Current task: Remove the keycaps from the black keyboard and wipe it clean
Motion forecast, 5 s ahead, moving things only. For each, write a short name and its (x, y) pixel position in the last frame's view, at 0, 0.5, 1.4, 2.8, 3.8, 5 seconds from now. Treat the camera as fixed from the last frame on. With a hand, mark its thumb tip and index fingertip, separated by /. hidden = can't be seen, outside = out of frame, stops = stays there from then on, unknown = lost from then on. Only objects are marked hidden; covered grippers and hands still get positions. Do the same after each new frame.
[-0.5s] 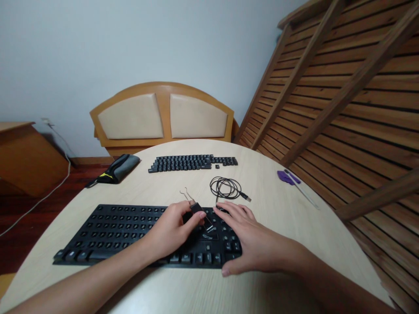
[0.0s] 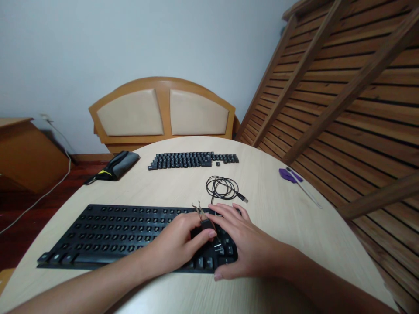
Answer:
wire keycap puller with black handle: (207, 225) (208, 227) (213, 237) (203, 213) stops
small black keycap: hidden hidden hidden (213, 225) (240, 179) (227, 162)
left hand: (215, 231)/(215, 238) (217, 233)/(223, 235) (220, 243)/(217, 253) (211, 219)/(211, 230) (210, 217)/(212, 224) (211, 217)/(211, 225)
right hand: (218, 279)/(205, 216) (220, 279)/(204, 224) (221, 279)/(211, 238) (216, 240)/(213, 234) (241, 182)/(239, 179) (229, 166)/(226, 163)

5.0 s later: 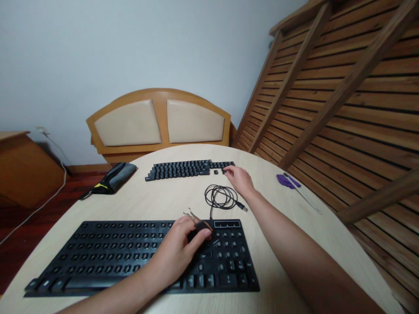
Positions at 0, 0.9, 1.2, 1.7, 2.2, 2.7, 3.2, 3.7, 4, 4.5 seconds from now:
black wired keyboard: (152, 256) (152, 256) (152, 256) (143, 257) (135, 259) (134, 260) (133, 261) (135, 260) stops
wire keycap puller with black handle: (201, 226) (201, 227) (201, 226) (201, 228) (206, 238) (207, 239) (212, 257) (212, 249) (212, 247) (204, 233)
left hand: (210, 229)/(211, 237) (209, 229)/(210, 238) (210, 228)/(210, 236) (209, 233)/(210, 242) (213, 245)/(216, 254) (215, 246)/(221, 251) (221, 265)/(220, 270) (220, 255)/(218, 265) (221, 253)/(218, 265) (212, 237)/(216, 247)
right hand: (227, 174)/(224, 171) (227, 178)/(225, 172) (223, 249)/(213, 217) (232, 303)/(208, 228) (224, 304)/(205, 237) (222, 306)/(206, 242) (221, 304)/(212, 252) (225, 283)/(217, 260) (224, 281)/(220, 262) (220, 266)/(217, 251)

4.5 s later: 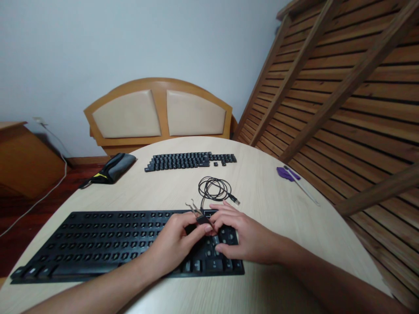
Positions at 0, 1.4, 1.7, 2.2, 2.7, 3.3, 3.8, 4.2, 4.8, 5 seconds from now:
small black keycap: (214, 230) (239, 187) (236, 183) (232, 164) (228, 163) stops
left hand: (211, 225)/(214, 235) (208, 218)/(209, 224) (208, 218)/(210, 224) (208, 217)/(210, 225) (208, 217)/(210, 225) (208, 217)/(210, 225) (208, 217)/(210, 225) (208, 217)/(209, 225) (208, 220)/(209, 229) (212, 229)/(213, 241)
right hand: (218, 252)/(215, 238) (239, 190)/(235, 185) (238, 186)/(234, 182) (235, 167)/(231, 165) (232, 165)/(228, 162) (231, 166)/(228, 161) (232, 165)/(228, 161) (226, 176)/(226, 171) (231, 282)/(214, 206) (228, 283)/(210, 207)

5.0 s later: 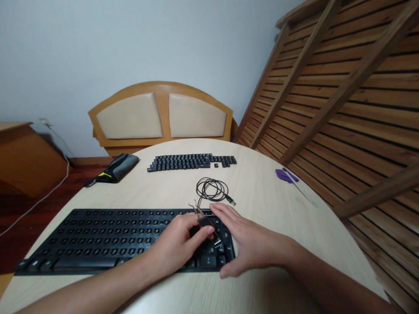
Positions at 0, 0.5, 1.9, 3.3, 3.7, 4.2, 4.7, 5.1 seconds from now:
wire keycap puller with black handle: (204, 222) (208, 226) (207, 222) (200, 215) stops
small black keycap: hidden hidden (218, 234) (239, 189) (240, 182) (235, 167) (232, 165) (232, 164)
left hand: (212, 227)/(213, 238) (215, 232)/(216, 239) (215, 228)/(216, 240) (209, 217)/(211, 224) stops
right hand: (228, 278)/(211, 207) (226, 278)/(208, 212) (223, 252)/(219, 241) (239, 192)/(235, 187) (241, 185)/(237, 181) (238, 170)/(233, 167) (236, 167)/(232, 164) (236, 166)/(233, 161)

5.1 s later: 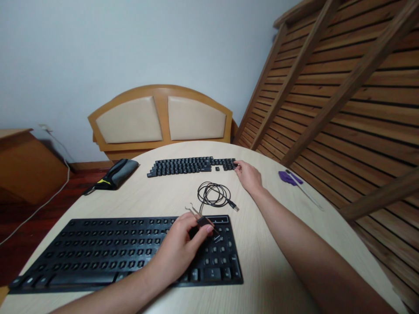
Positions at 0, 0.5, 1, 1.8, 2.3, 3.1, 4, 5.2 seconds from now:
wire keycap puller with black handle: (203, 222) (203, 221) (208, 229) (219, 243) (224, 269) (218, 248) (216, 256) (204, 223)
left hand: (212, 225)/(213, 232) (212, 225)/(213, 233) (217, 235)/(217, 242) (230, 249)/(232, 259) (238, 278)/(243, 269) (228, 255)/(238, 258) (232, 261)/(243, 260) (217, 228)/(220, 227)
right hand: (238, 169)/(234, 164) (230, 197)/(226, 187) (235, 296)/(218, 215) (233, 296)/(221, 245) (235, 303)/(233, 265) (233, 295)/(233, 261) (232, 294)/(234, 262) (226, 269)/(222, 243)

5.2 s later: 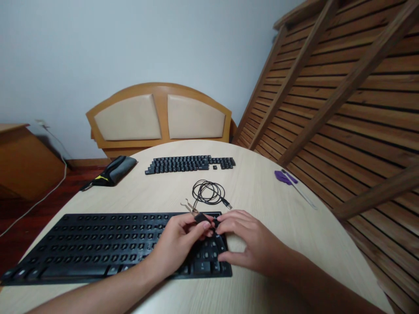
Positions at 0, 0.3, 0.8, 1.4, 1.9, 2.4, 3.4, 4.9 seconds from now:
black wired keyboard: (127, 247) (127, 247) (127, 247) (127, 247) (127, 247) (127, 247) (125, 249) (206, 225)
wire keycap puller with black handle: (200, 218) (200, 217) (199, 218) (196, 213) (196, 213) (196, 213) (179, 197) (160, 202)
long black keycap: (217, 223) (217, 225) (235, 200) (242, 196) (239, 175) (237, 169) stops
left hand: (212, 223)/(215, 223) (212, 221)/(214, 221) (209, 222)/(212, 220) (204, 215)/(205, 226) (205, 216)/(205, 227) (204, 215)/(205, 227) (189, 200)/(191, 210) (171, 202)/(171, 215)
right hand: (219, 262)/(217, 238) (220, 249)/(214, 236) (238, 198)/(235, 197) (242, 199)/(241, 199) (238, 176)/(237, 174) (237, 172)/(234, 169) (197, 229)/(194, 212) (238, 191)/(241, 191)

